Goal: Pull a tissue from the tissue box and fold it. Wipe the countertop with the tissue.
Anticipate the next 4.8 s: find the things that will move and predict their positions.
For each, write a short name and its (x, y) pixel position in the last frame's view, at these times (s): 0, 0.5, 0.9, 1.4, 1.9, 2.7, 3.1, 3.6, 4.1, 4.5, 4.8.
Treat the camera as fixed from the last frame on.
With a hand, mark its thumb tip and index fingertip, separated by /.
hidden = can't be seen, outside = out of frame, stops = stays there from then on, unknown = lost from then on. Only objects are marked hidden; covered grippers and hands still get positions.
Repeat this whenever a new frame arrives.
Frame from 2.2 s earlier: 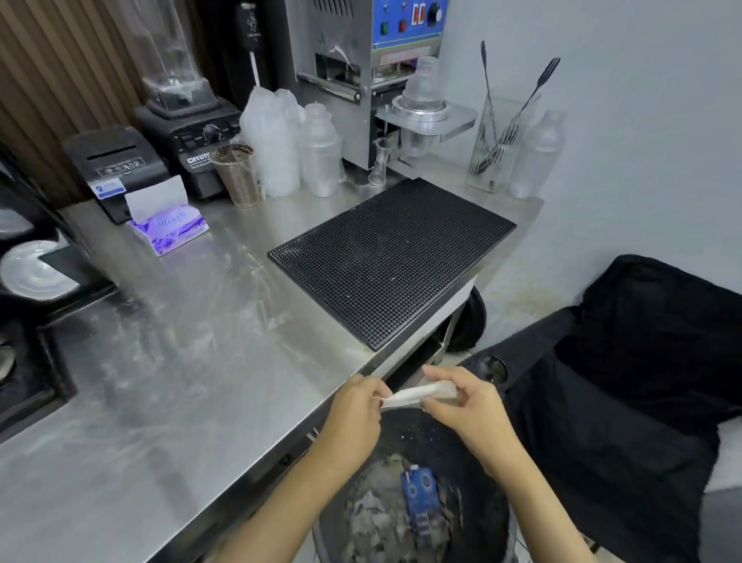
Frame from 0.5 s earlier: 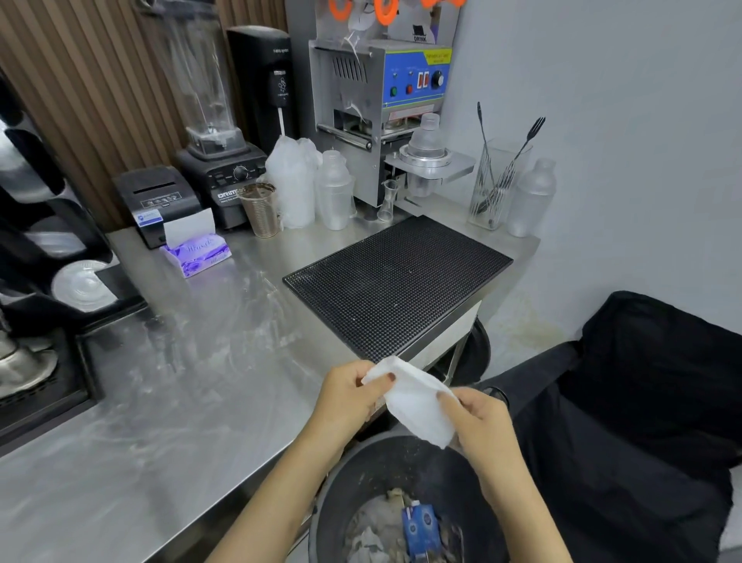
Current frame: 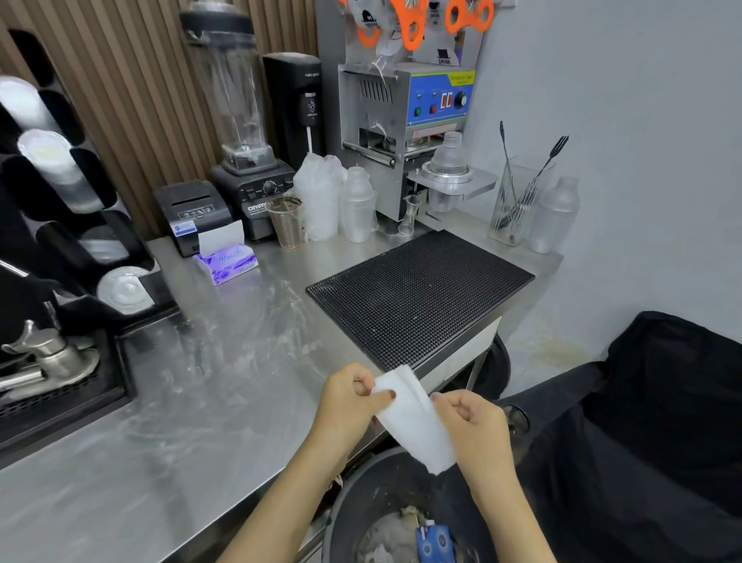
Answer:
white tissue: (414, 419) (387, 401) (333, 382) (45, 449) outside outside outside outside outside outside outside
left hand: (386, 395)/(370, 393) (360, 397)/(381, 381) (303, 389)/(315, 366) (4, 470)/outside outside outside outside outside outside outside outside
right hand: (435, 396)/(428, 408) (400, 386)/(400, 379) (350, 353)/(341, 351) (82, 420)/(48, 409) outside outside outside outside outside outside outside

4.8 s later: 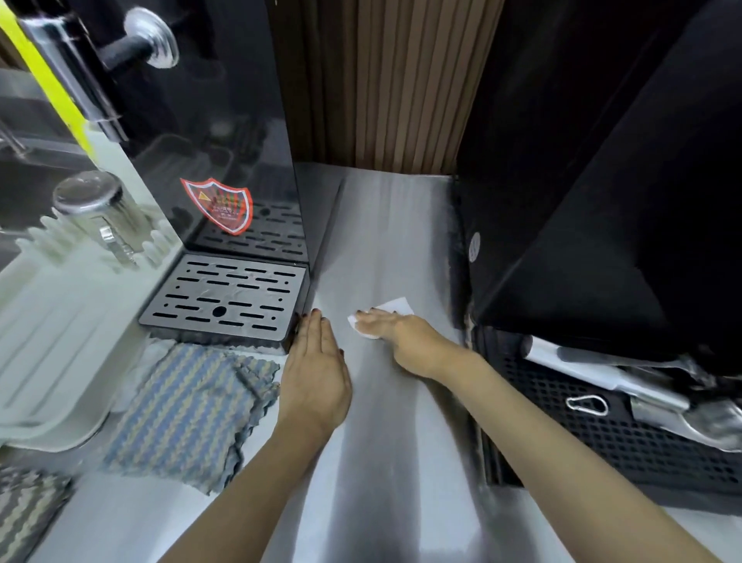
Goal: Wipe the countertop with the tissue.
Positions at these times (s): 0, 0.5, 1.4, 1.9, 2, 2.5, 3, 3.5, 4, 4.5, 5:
white tissue: (381, 317) (419, 257) (435, 287) (406, 441) (405, 369) (402, 511) (408, 489) (396, 541) outside (457, 486) outside
left hand: (333, 345)/(320, 309) (336, 347)/(323, 311) (336, 348)/(322, 312) (338, 430)/(323, 383) (337, 458)/(319, 409) outside/(275, 497) outside/(280, 519) outside/(282, 517) outside/(280, 517) outside/(284, 511) outside/(296, 513)
right hand: (388, 337)/(354, 318) (414, 272)/(403, 242) (427, 301)/(413, 266) (432, 448)/(386, 412) (428, 388)/(394, 347) (434, 540)/(373, 532) (434, 526)/(371, 488) outside/(351, 520) outside/(584, 530) (437, 503)/(417, 454) outside

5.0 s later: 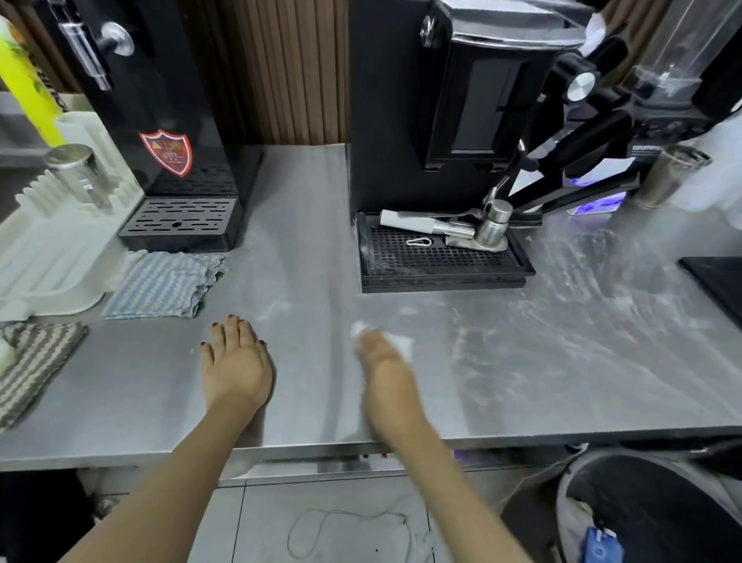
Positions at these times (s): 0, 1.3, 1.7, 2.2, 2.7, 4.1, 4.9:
white tissue: (381, 342) (438, 384) (540, 359) (501, 313) (415, 303) (590, 367) (576, 322)
left hand: (255, 341)/(242, 319) (351, 335)/(336, 317) (359, 330)/(346, 302) (355, 326)/(345, 300) (354, 326)/(343, 301) (451, 333)/(441, 305) (448, 332)/(439, 302)
right hand: (357, 359)/(345, 346) (444, 433)/(407, 400) (538, 383)/(517, 335) (495, 322)/(481, 304) (412, 316)/(394, 296) (581, 385)/(566, 349) (552, 337)/(544, 328)

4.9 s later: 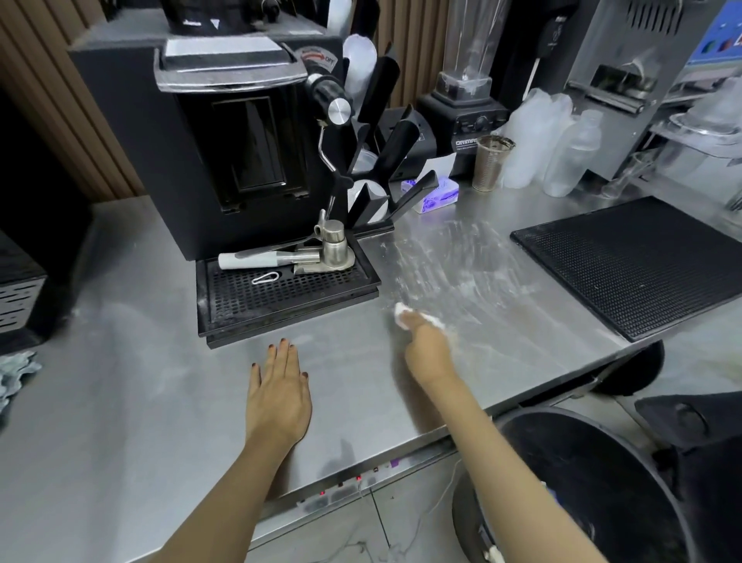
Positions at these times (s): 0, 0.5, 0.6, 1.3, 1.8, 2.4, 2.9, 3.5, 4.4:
white tissue: (419, 319) (454, 339) (442, 342) (426, 374) (409, 334) (402, 320) (395, 321) (408, 349) (480, 331)
left hand: (298, 367)/(287, 337) (297, 367)/(287, 337) (297, 367)/(286, 337) (345, 356)/(337, 332) (351, 339)/(333, 315) (348, 339)/(332, 315) (348, 340)/(331, 315) (348, 341)/(331, 315) (406, 320)/(390, 298)
right hand: (400, 340)/(394, 333) (453, 356)/(432, 330) (441, 359)/(419, 336) (424, 395)/(398, 357) (416, 345)/(388, 328) (403, 319)/(379, 308) (395, 328)/(374, 316) (419, 358)/(381, 344) (486, 346)/(455, 323)

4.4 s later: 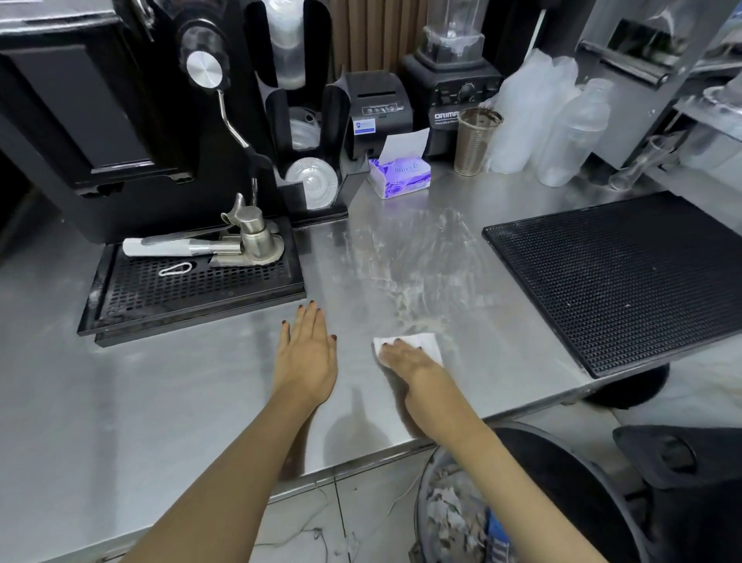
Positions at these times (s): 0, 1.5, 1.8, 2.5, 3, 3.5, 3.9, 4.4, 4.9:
white tissue: (409, 351) (381, 268) (389, 296) (331, 249) (439, 264) (434, 223) (466, 198) (393, 266) (438, 219)
left hand: (328, 330)/(316, 301) (327, 315)/(318, 284) (328, 317)/(321, 289) (329, 318)/(320, 291) (334, 314)/(322, 294) (350, 287)/(347, 277) (348, 266)/(333, 247) stops
right hand: (413, 369)/(382, 339) (372, 280)/(362, 262) (381, 314)/(367, 286) (332, 267)/(312, 246) (418, 264)/(424, 250) (446, 259)/(431, 220) (459, 206)/(450, 190) (414, 281)/(384, 280) (427, 235)/(415, 231)

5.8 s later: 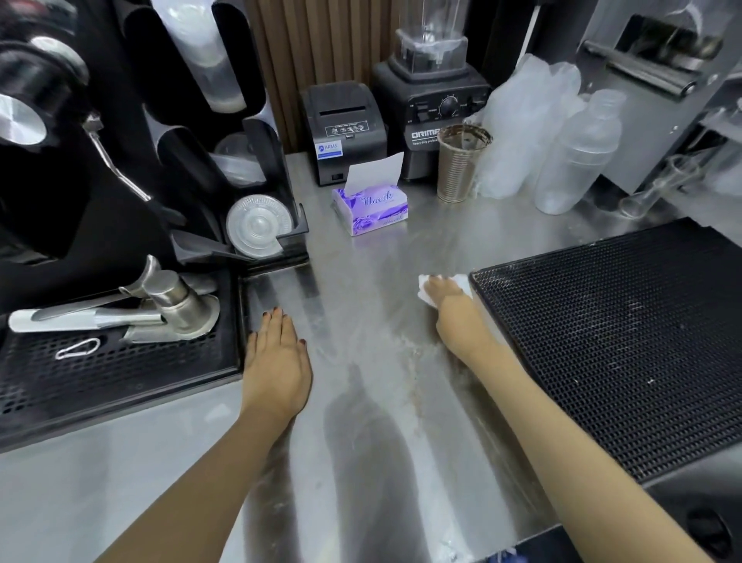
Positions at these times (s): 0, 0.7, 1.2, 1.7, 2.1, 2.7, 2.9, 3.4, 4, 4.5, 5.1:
white tissue: (444, 289) (418, 366) (382, 300) (426, 286) (432, 292) (320, 377) (334, 330) (280, 325) (398, 289) (408, 352) (360, 416)
left hand: (296, 336)/(282, 308) (296, 337)/(282, 308) (295, 336)/(281, 308) (296, 335)/(280, 308) (271, 414)/(255, 371) (247, 432)/(233, 378) (240, 435)/(213, 391) (228, 425)/(195, 395) (232, 425)/(198, 397) (293, 443)/(277, 394) (280, 433)/(262, 391)
right hand: (445, 304)/(426, 283) (454, 381)/(400, 359) (390, 319)/(368, 303) (432, 305)/(413, 282) (448, 300)/(423, 283) (355, 388)/(305, 386) (362, 334)/(323, 317) (296, 338)/(267, 328) (410, 305)/(379, 280) (426, 361)/(394, 342) (397, 429)/(348, 434)

